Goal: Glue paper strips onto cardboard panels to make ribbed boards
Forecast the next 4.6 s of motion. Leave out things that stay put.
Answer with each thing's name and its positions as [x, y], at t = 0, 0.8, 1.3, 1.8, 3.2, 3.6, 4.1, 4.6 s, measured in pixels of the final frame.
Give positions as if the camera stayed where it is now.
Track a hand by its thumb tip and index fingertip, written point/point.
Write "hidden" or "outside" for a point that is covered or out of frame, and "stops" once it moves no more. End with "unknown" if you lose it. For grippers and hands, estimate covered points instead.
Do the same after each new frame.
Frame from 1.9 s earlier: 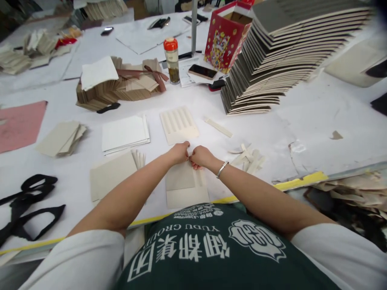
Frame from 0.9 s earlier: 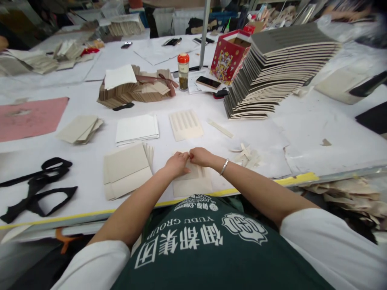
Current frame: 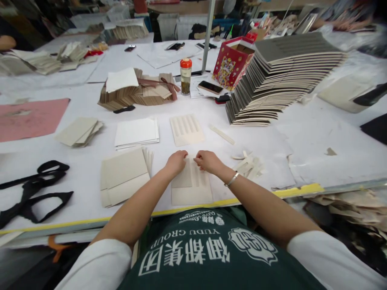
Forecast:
narrow beige paper strip: hidden [187, 163] [184, 163] [189, 216] hidden hidden hidden hidden
narrow beige paper strip: hidden hidden hidden hidden hidden [178, 170] [188, 213] hidden
left hand: [183, 162]/[188, 157] [184, 166]/[186, 158] [185, 179]/[185, 166] [183, 186]/[187, 167] [177, 178]/[178, 166] [178, 180]/[177, 167] [175, 184]/[178, 170] [171, 165]/[174, 162]
right hand: [198, 159]/[198, 162] [191, 162]/[189, 166] [186, 164]/[184, 159] [197, 233]/[195, 227] [186, 161]/[184, 159] [180, 167]/[179, 162] [204, 216]/[200, 209] [175, 165]/[177, 169]

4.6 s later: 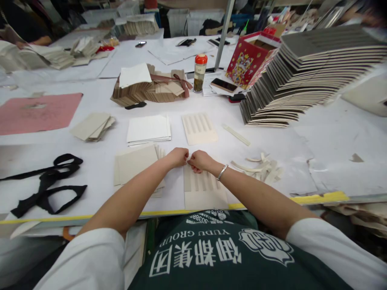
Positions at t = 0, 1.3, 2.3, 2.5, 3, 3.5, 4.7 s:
beige ribbed panel: [204, 184] [199, 128] stops
beige ribbed panel: [135, 168] [135, 168] [135, 175] [134, 173] [203, 183] stops
pile of curled paper strips: [264, 168] [264, 168] [264, 168] [264, 168] [264, 168] [264, 168] [292, 153]
left hand: [183, 163]/[187, 160] [188, 175]/[181, 164] [156, 200]/[150, 172] [150, 187]/[150, 176] [224, 205]/[218, 200] [218, 189]/[215, 173] [217, 181]/[215, 169]
right hand: [188, 163]/[190, 168] [247, 168]/[246, 155] [203, 171]/[200, 165] [191, 177]/[189, 173] [226, 180]/[222, 171] [222, 164]/[219, 164] [287, 141]/[282, 139]

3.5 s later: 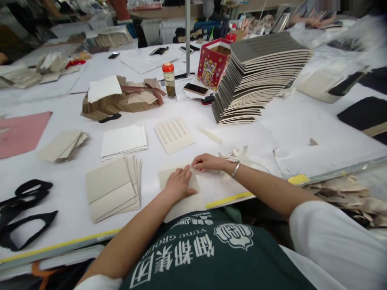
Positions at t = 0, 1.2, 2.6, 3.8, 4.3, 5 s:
pile of curled paper strips: [243, 160] [252, 149] [257, 144] [269, 148] stops
left hand: [195, 192]/[191, 177] [194, 184]/[192, 172] [189, 186]/[189, 174] [195, 187]/[191, 173] [193, 192]/[191, 171] [184, 165]/[189, 158]
right hand: [196, 167]/[194, 168] [249, 138]/[246, 136] [239, 137]/[238, 131] [192, 164]/[192, 164] [214, 220]/[212, 222] [189, 165]/[190, 168]

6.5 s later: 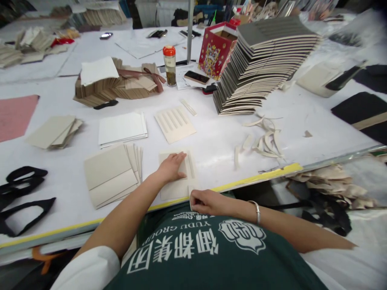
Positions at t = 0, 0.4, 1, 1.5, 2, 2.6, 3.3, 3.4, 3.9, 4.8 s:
left hand: [184, 176]/[186, 155] [179, 162]/[182, 159] [178, 152]/[182, 147] [178, 180]/[177, 165] [179, 180]/[178, 159] [170, 162]/[175, 156] [173, 155]/[178, 150] [172, 161]/[175, 150] [173, 177]/[173, 161] [164, 161]/[169, 157]
right hand: [191, 208]/[192, 207] [212, 140]/[212, 140] [182, 156]/[184, 158] [181, 152]/[179, 148] [182, 162]/[180, 162] [223, 143]/[224, 142] [178, 156]/[179, 161] [178, 156]/[179, 161] [175, 158]/[176, 158] [215, 143]/[215, 140]

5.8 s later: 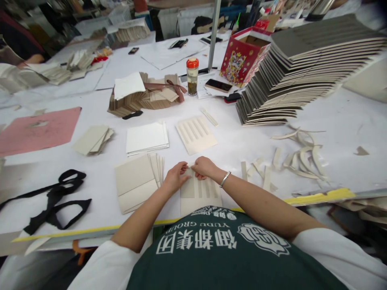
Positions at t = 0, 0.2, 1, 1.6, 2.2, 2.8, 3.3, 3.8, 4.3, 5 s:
beige ribbed panel: [200, 190] [201, 192] [202, 189] [200, 191] [201, 190] [218, 203] [218, 203] [196, 145] [193, 129] [193, 129]
beige ribbed panel: [135, 182] [135, 182] [135, 182] [135, 182] [135, 182] [135, 182] [135, 182] [135, 182] [133, 188] [185, 187]
narrow beige paper strip: [190, 168] [191, 167] [187, 219] [193, 179] [190, 182] [252, 179] hidden hidden hidden hidden
narrow beige paper strip: hidden hidden hidden [183, 178] [178, 215] hidden hidden hidden hidden hidden
left hand: [188, 177]/[188, 166] [186, 190]/[187, 178] [184, 192]/[187, 174] [183, 168]/[186, 167] [181, 238]/[180, 239] [210, 191]/[206, 179] [185, 188]/[175, 181] [174, 146]/[163, 137] [145, 208]/[145, 196] [198, 212]/[202, 202]
right hand: [193, 169]/[194, 175] [193, 166]/[193, 164] [191, 222]/[190, 221] [188, 168]/[191, 174] [189, 167]/[192, 172] [246, 168]/[247, 168] [240, 175]/[237, 168] [224, 146]/[228, 133] [205, 187]/[202, 178] [216, 167]/[212, 156]

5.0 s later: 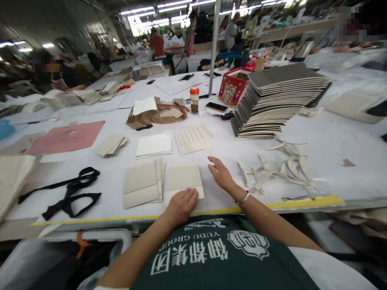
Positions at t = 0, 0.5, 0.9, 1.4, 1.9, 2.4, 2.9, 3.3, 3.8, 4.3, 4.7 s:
beige ribbed panel: [183, 184] [193, 186] [194, 186] [194, 187] [193, 185] stops
left hand: [191, 204]/[196, 197] [204, 186]/[203, 178] [206, 185]/[205, 172] [206, 189]/[205, 173] [200, 178]/[201, 177] [201, 165]/[205, 162] [200, 173]/[201, 164] [198, 182]/[200, 170] [196, 185]/[199, 166] [193, 169]/[196, 168] [195, 165]/[200, 161]
right hand: [210, 168]/[207, 159] [209, 176]/[207, 172] [208, 168]/[207, 167] [211, 187]/[210, 189] [223, 158]/[222, 157] [205, 168]/[205, 169] [205, 168]/[205, 171] [204, 167]/[202, 166] [201, 201]/[200, 202] [212, 162]/[213, 163] [200, 167]/[202, 169]

